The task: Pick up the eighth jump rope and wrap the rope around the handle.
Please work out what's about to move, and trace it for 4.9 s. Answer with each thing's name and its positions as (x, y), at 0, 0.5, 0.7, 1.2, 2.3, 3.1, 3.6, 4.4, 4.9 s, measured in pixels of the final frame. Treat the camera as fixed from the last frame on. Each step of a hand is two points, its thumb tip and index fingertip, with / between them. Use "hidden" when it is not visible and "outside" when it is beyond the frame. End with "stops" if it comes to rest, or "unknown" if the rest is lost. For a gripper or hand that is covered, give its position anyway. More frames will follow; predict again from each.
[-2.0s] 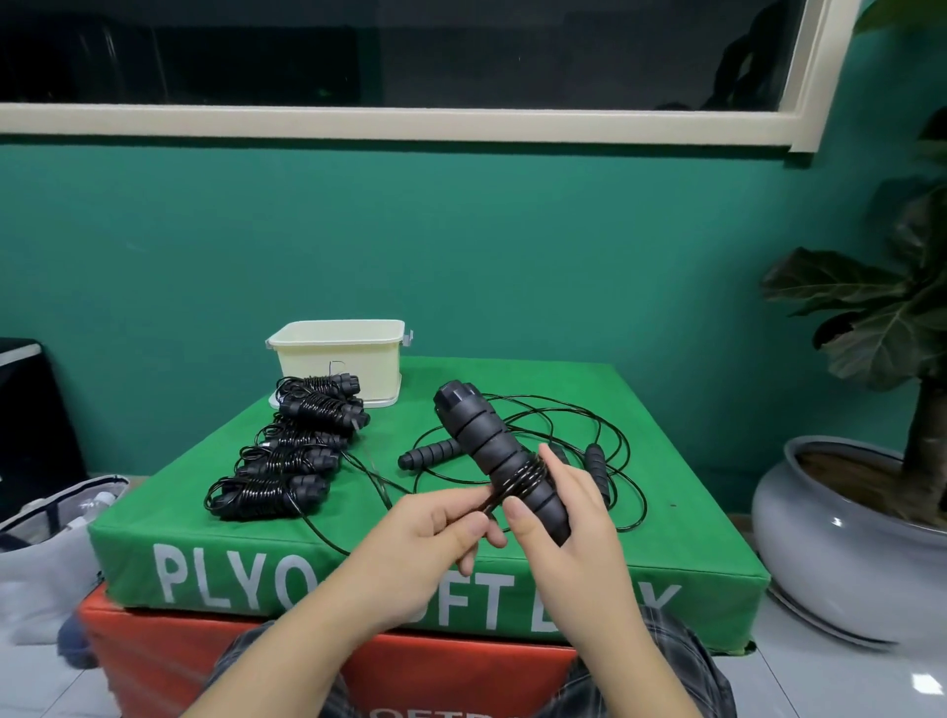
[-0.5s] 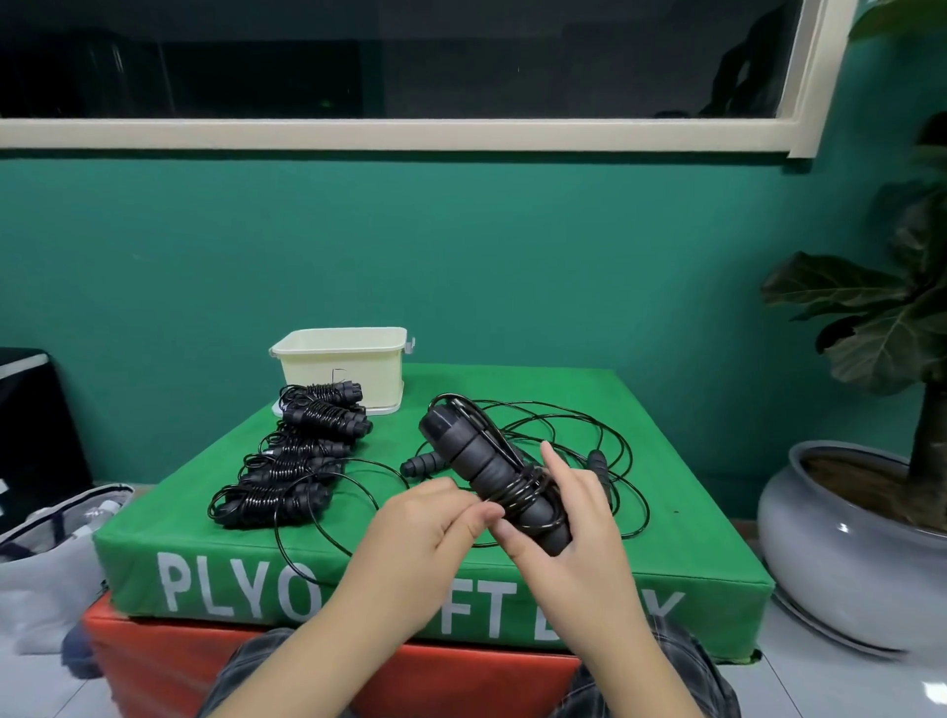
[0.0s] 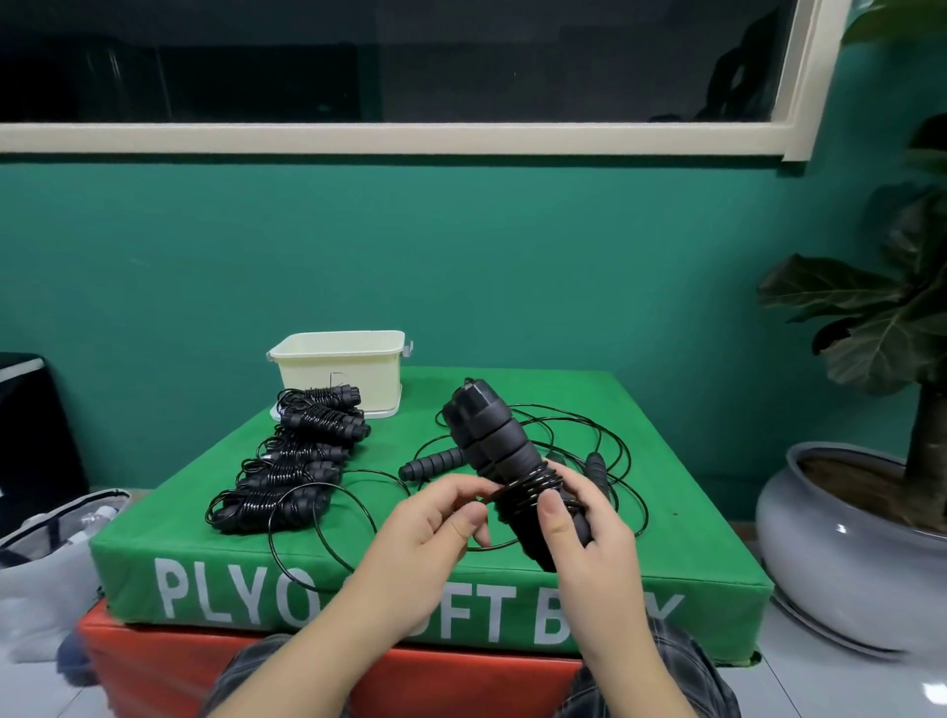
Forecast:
black jump rope with foam handles: (516, 474) (499, 490) (497, 479) (504, 476) (491, 479) (516, 471) (497, 487) (516, 476) (524, 470)
left hand: (486, 508)/(512, 494) (488, 492)/(467, 552) (477, 509)/(470, 532) (479, 495)/(498, 521) (480, 498)/(471, 546) (489, 504)/(507, 512) (485, 501)/(485, 512) (508, 498)/(519, 507) (497, 494)/(514, 472)
right hand: (543, 500)/(533, 465) (519, 500)/(513, 460) (490, 525)/(506, 444) (490, 515)/(519, 458) (536, 490)/(509, 450) (497, 531)/(529, 455) (524, 503)/(491, 488) (480, 532)/(543, 429) (504, 514)/(533, 441)

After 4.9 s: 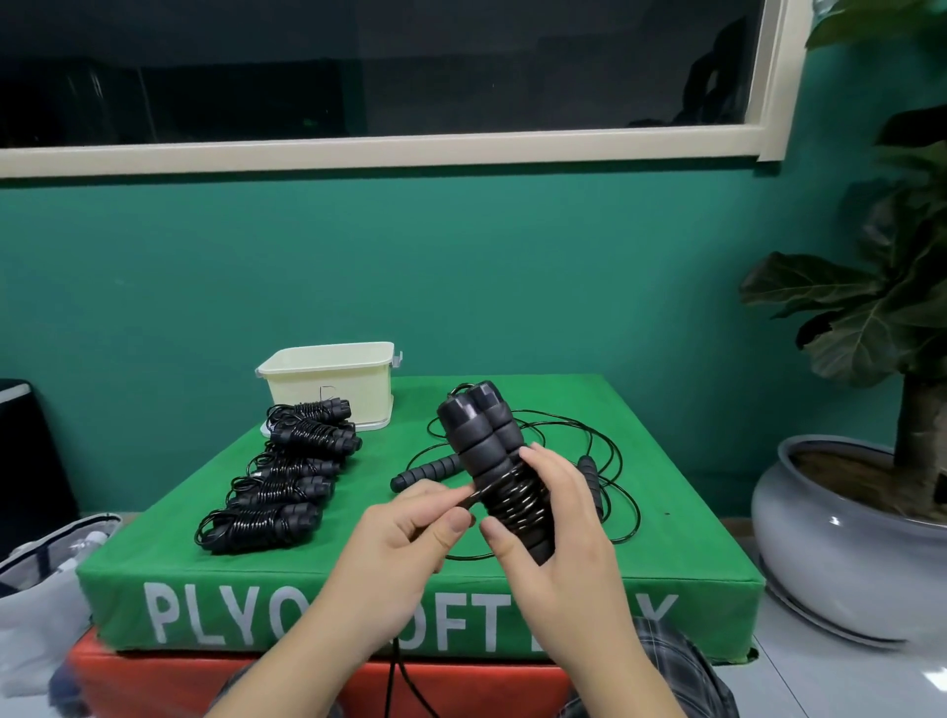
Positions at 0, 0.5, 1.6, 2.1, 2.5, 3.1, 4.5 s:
black jump rope with foam handles: (505, 478) (486, 492) (495, 491) (503, 486) (489, 490) (486, 502) (501, 498)
left hand: (479, 503)/(493, 480) (472, 500)/(465, 489) (458, 501)/(466, 541) (462, 506)/(489, 513) (450, 508)/(436, 519) (457, 496)/(438, 540) (485, 514)/(499, 533)
right hand: (486, 523)/(514, 448) (496, 523)/(491, 460) (517, 491)/(521, 444) (478, 540)/(511, 462) (465, 554)/(497, 476) (511, 502)/(494, 450) (459, 551)/(510, 454)

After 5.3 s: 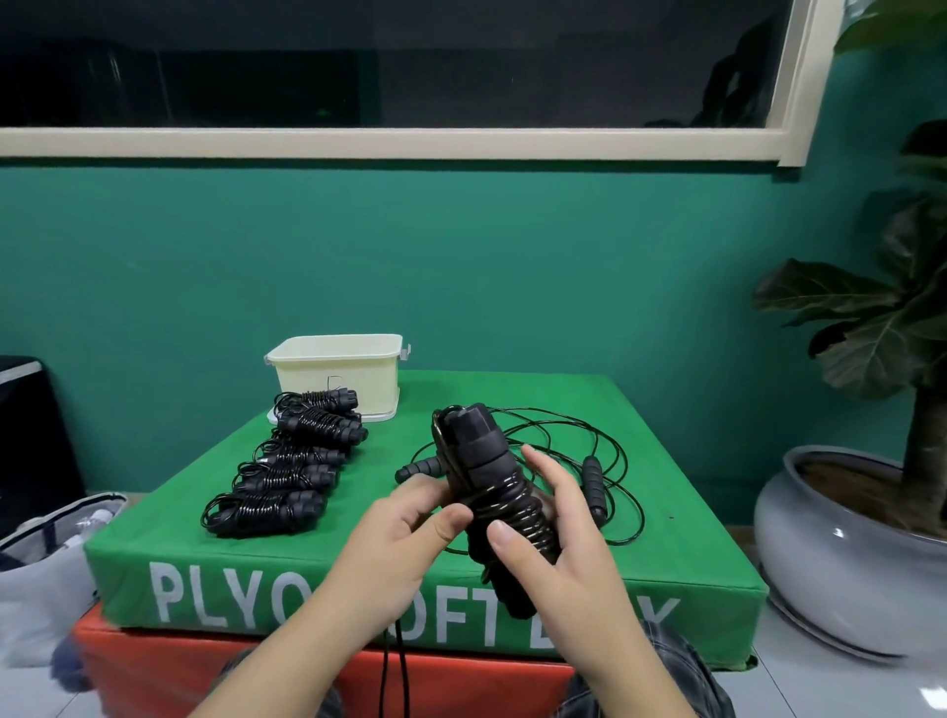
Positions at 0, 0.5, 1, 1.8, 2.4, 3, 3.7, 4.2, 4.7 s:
left hand: (478, 512)/(496, 500) (476, 491)/(478, 502) (483, 515)/(489, 502) (468, 494)/(450, 477) (476, 490)/(472, 527) (495, 523)/(506, 513) (468, 501)/(479, 548) (482, 501)/(489, 539) (485, 487)/(460, 522)
right hand: (488, 544)/(505, 451) (532, 491)/(522, 434) (464, 556)/(514, 440) (478, 524)/(500, 462) (509, 488)/(507, 470) (483, 546)/(526, 448) (484, 542)/(529, 436) (484, 527)/(537, 432) (493, 528)/(515, 452)

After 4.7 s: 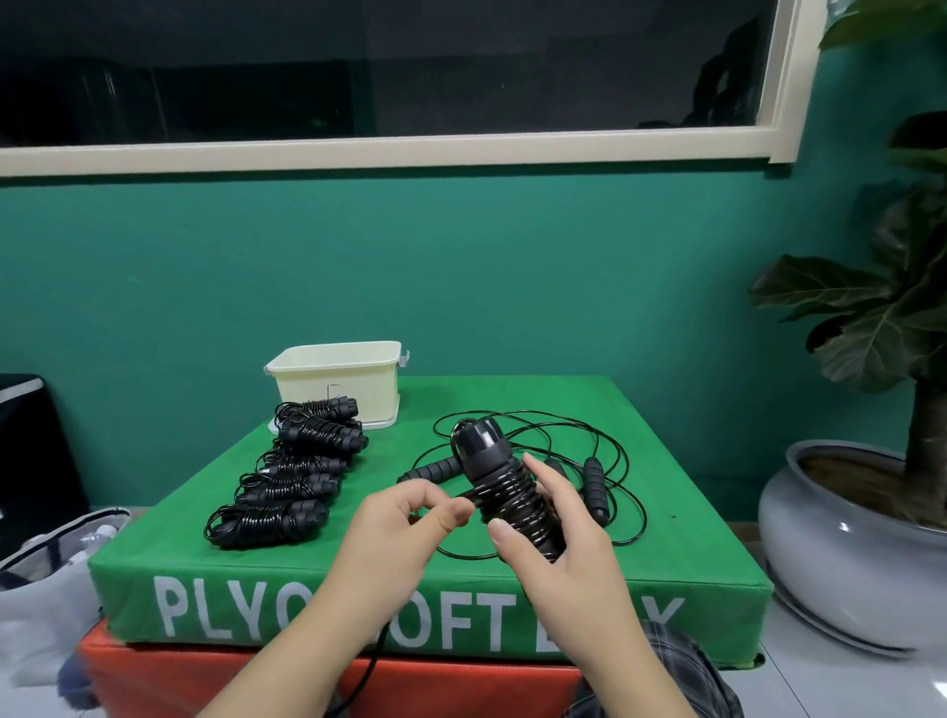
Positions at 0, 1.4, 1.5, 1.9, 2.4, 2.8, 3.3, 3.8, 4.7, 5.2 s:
black jump rope with foam handles: (509, 496) (521, 529) (527, 516) (520, 510) (500, 538) (505, 526) (514, 537) (502, 553) (496, 571) (489, 586)
left hand: (483, 492)/(459, 527) (494, 539)/(494, 543) (492, 538)/(507, 529) (473, 505)/(489, 487) (470, 483)/(474, 509) (487, 528)/(466, 549) (502, 525)/(506, 530) (499, 512)/(498, 489) (517, 508)/(516, 496) (517, 538)/(524, 504)
right hand: (491, 532)/(513, 456) (469, 556)/(552, 440) (487, 541)/(554, 440) (496, 540)/(509, 468) (503, 508)/(503, 446) (471, 545)/(516, 436) (472, 559)/(513, 456) (475, 545)/(484, 463) (529, 499)/(520, 474) (535, 493)/(537, 497)

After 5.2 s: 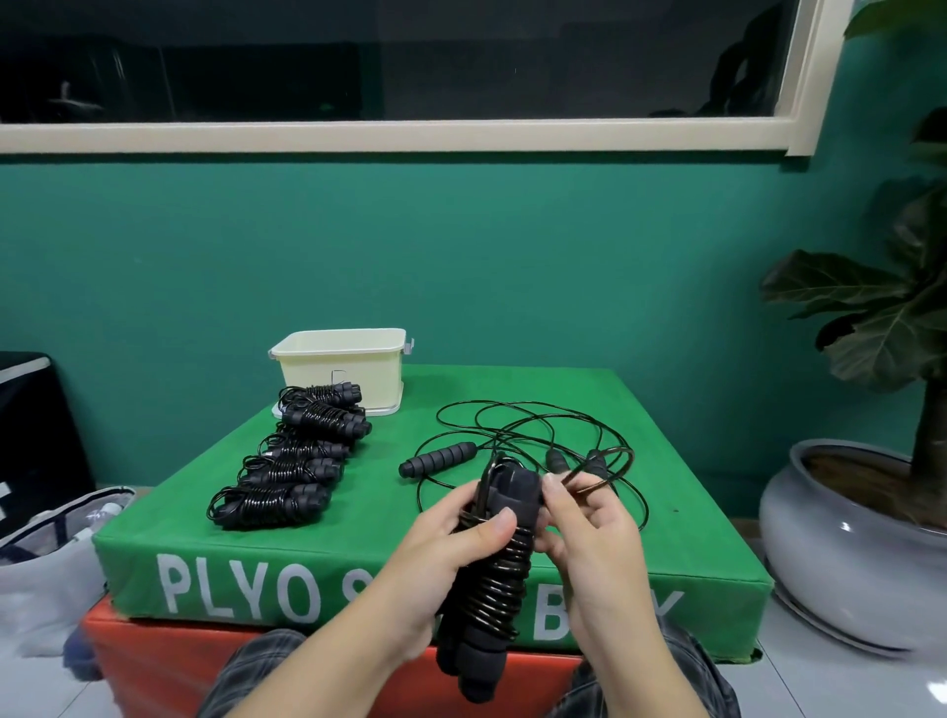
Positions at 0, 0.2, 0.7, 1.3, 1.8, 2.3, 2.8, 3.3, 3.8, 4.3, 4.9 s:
black jump rope with foam handles: (491, 573) (485, 555) (476, 551) (497, 561) (504, 558) (497, 550) (507, 553) (500, 556) (505, 549) (504, 543) (485, 557)
left hand: (520, 526)/(529, 492) (515, 510)/(510, 471) (498, 501)/(496, 471) (516, 492)/(517, 467) (521, 483)/(511, 438) (504, 495)/(492, 446) (515, 508)/(506, 475) (517, 503)/(507, 473) (513, 495)/(518, 462) (489, 494)/(511, 462) (484, 486)/(493, 454)
right hand: (540, 482)/(542, 486) (555, 485)/(534, 485) (526, 497)/(516, 444) (538, 501)/(565, 445) (532, 494)/(559, 419) (533, 484)/(544, 434) (533, 483)/(550, 479) (518, 497)/(515, 483) (535, 491)/(525, 458) (497, 513)/(513, 461) (502, 501)/(495, 469)

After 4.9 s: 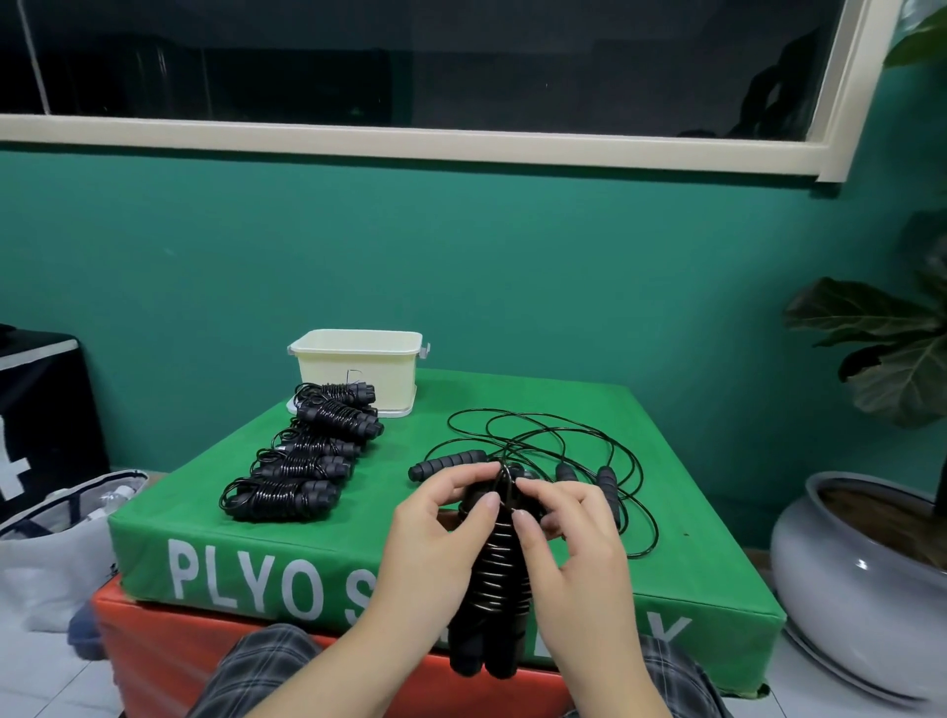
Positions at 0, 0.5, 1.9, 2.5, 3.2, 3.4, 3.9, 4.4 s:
black jump rope with foam handles: (496, 567) (486, 567) (508, 554) (516, 553) (522, 560) (527, 557) (525, 557) (533, 556)
left hand: (498, 495)/(509, 463) (486, 489)/(499, 457) (485, 474)/(492, 469) (482, 475)/(477, 495) (490, 498)/(490, 500) (502, 498)/(502, 504) (511, 498)/(476, 519) (523, 506)/(482, 537)
right hand: (516, 511)/(510, 478) (523, 509)/(503, 488) (479, 540)/(525, 456) (488, 534)/(523, 464) (497, 532)/(538, 461) (497, 528)/(549, 453) (486, 541)/(538, 457) (508, 528)/(566, 458)

